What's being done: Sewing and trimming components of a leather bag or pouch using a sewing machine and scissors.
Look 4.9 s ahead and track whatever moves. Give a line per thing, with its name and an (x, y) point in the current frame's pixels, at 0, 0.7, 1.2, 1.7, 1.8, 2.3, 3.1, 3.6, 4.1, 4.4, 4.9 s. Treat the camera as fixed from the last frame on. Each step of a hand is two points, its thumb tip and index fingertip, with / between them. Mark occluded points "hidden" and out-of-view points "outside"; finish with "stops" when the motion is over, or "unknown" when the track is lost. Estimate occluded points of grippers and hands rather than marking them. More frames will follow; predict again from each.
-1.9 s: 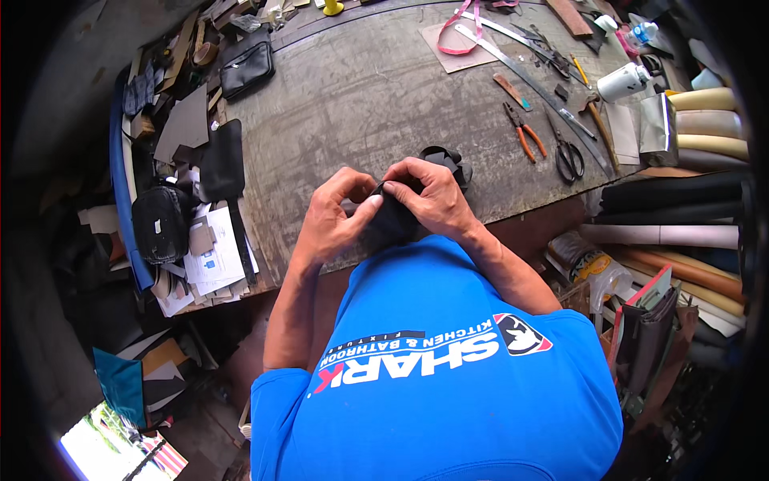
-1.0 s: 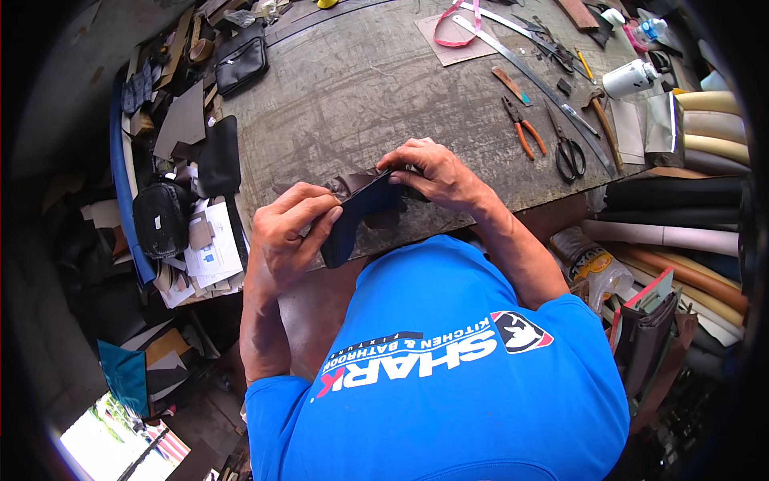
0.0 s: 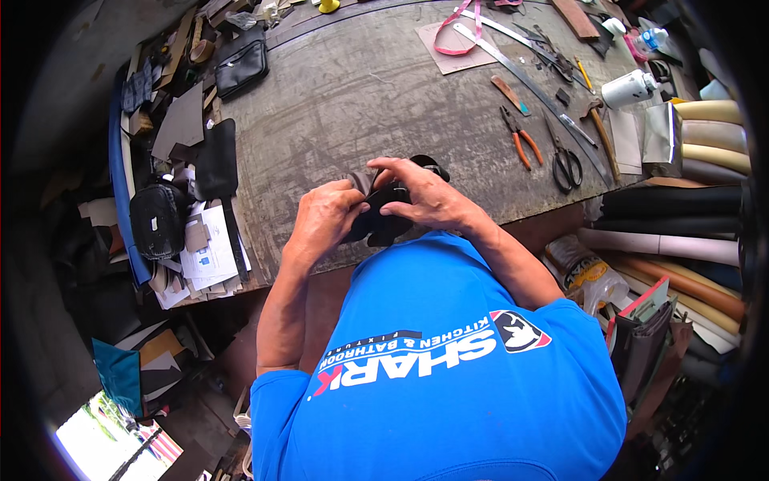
black leather bag body with strap: (387, 214) (381, 218) (378, 223) (378, 227) (378, 228) (384, 235) (378, 239) (376, 238) (398, 230) (404, 232) (409, 229)
plain black rounded leather panel: hidden hidden (331, 185) (333, 188) (334, 189) (342, 192) (343, 193) (343, 192) (337, 191) (342, 187) (373, 181)
left hand: (367, 208)/(362, 201) (344, 207)/(338, 202) (348, 210)/(343, 206) (352, 216)/(348, 209) (351, 215)/(349, 207) (359, 232)/(366, 215) (365, 242)/(379, 216) (365, 243)/(381, 217) (387, 223)/(384, 212) (381, 221)/(379, 211) (366, 205)/(368, 195)
right hand: (389, 210)/(380, 171) (391, 197)/(383, 189) (389, 217)/(388, 205) (386, 214)/(389, 202) (388, 216)/(388, 203) (393, 221)/(388, 209) (392, 225)/(389, 214) (394, 222)/(393, 210) (409, 220)/(396, 186) (418, 218)/(413, 204) (407, 207)/(400, 207)

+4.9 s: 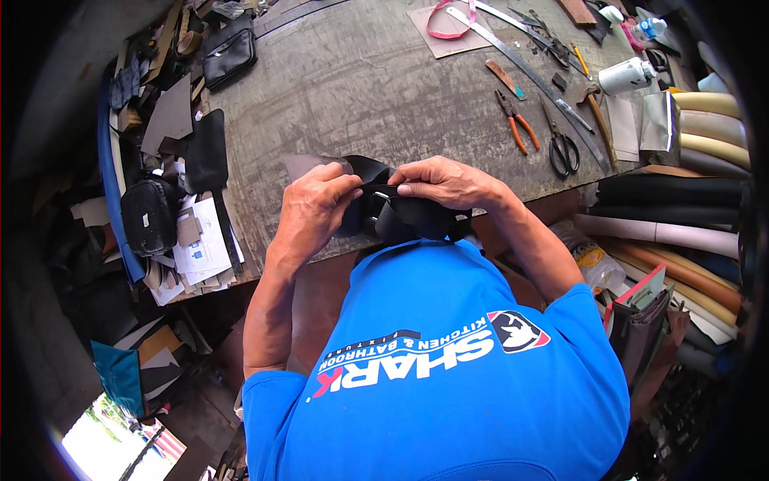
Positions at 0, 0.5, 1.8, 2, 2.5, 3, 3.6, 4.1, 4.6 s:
plain black rounded leather panel: (364, 168) (365, 167) (360, 165) (363, 163) (356, 157) (361, 154) (369, 152) (410, 149) (395, 167)
left hand: (358, 193)/(360, 182) (358, 200)/(362, 189) (359, 187)/(361, 177) (357, 186)/(361, 176) (356, 188)/(361, 178) (372, 187)/(377, 176) (363, 182)/(371, 160) (371, 182)/(376, 174) (371, 185)/(377, 177)
right hand: (400, 194)/(393, 194) (392, 198)/(392, 183) (383, 203)/(375, 193) (390, 186)/(386, 181) (391, 181)/(389, 172) (391, 183)/(391, 176) (400, 182)/(398, 175) stops

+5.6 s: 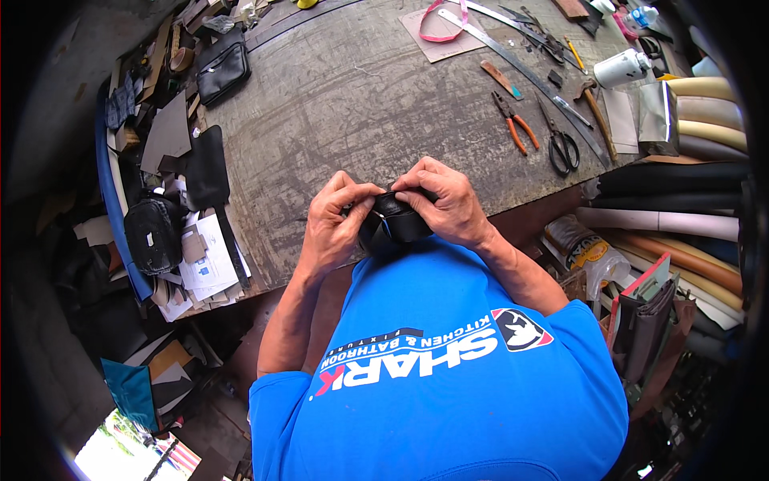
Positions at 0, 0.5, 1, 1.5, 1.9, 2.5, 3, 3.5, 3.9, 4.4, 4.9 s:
black leather bag body with strap: (394, 225) (395, 224) (403, 215) (395, 211) (384, 199) (384, 178) (384, 179) (390, 180) (387, 199) (421, 186) (425, 182)
plain black rounded leather panel: hidden hidden (408, 171) (400, 164) (388, 154) hidden hidden hidden (358, 163) (303, 144) (303, 144)
left hand: (373, 201)/(381, 192) (378, 199)/(382, 194) (365, 197)/(372, 186) (334, 198)/(339, 188) (324, 185)/(327, 181) (336, 162)/(320, 145) (337, 174)/(325, 162) (361, 154)/(341, 143) (326, 155)/(321, 157) (248, 124)/(238, 127) (223, 103)/(220, 112)
right hand: (404, 194)/(401, 187) (403, 192)/(401, 186) (427, 193)/(416, 147) (433, 198)/(408, 140) (420, 178)/(415, 144) (393, 153)/(387, 127) (391, 160)/(389, 141) (398, 158)/(394, 145) (413, 181)/(416, 173) (454, 176)/(447, 160) (452, 184)/(444, 173)

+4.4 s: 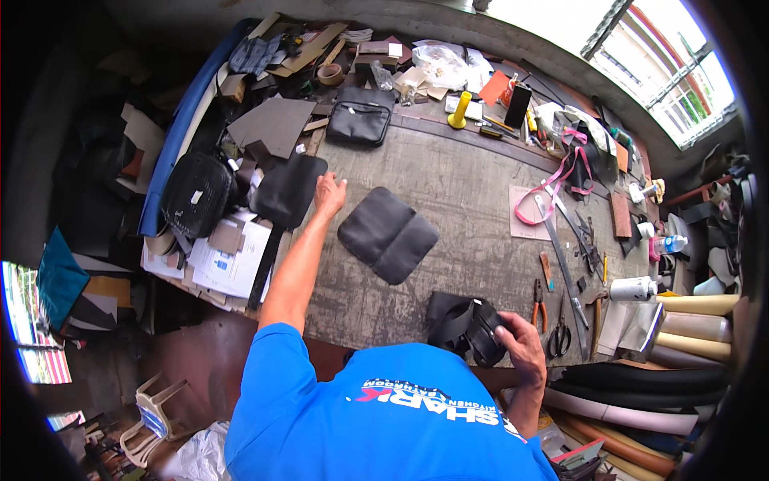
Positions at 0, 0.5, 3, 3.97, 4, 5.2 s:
black leather bag body with strap: (469, 328) (465, 324) (460, 300) (461, 301) (461, 301) (488, 344)
black leather zippered pocket panel: (359, 118) (359, 118) (472, 266) (469, 269) (469, 268) (485, 307)
left hand: (346, 181)/(335, 174) (331, 140)/(322, 145) (462, 267)/(466, 252) (465, 266)/(465, 259) (466, 265)/(465, 259) (485, 327)/(486, 321)
right hand: (496, 333)/(495, 319) (486, 336)/(481, 324) (483, 271)/(487, 267) (486, 269)/(488, 266) (487, 269)/(488, 266) (510, 333)/(511, 326)

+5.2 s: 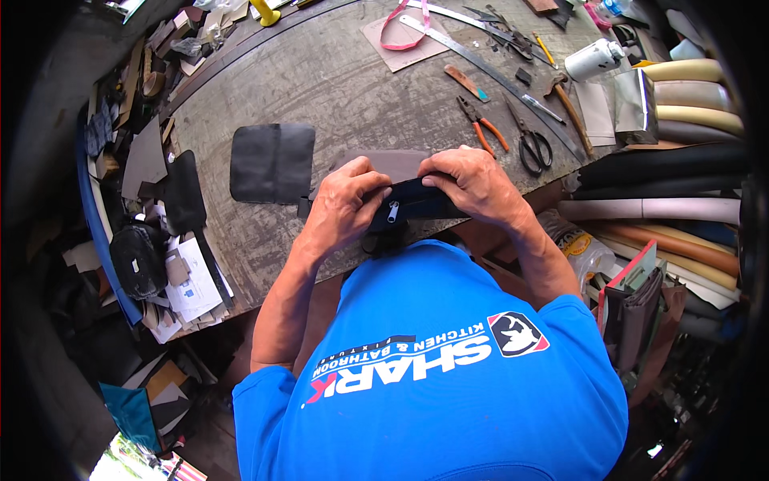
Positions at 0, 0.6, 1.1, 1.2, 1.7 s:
black leather bag body with strap: (408, 210) (407, 210) (402, 216) (405, 215) (383, 217)
black leather zippered pocket panel: (394, 166) (402, 177) (383, 155) (375, 136) (410, 131)
left hand: (389, 194)/(387, 186) (390, 182)/(391, 172) (371, 182)/(378, 172) (371, 188)/(380, 178) (369, 196)/(373, 188)
right hand: (429, 182)/(426, 173) (423, 179)/(425, 161) (411, 199)/(402, 195) (414, 201)/(407, 191) (402, 184)/(396, 172)

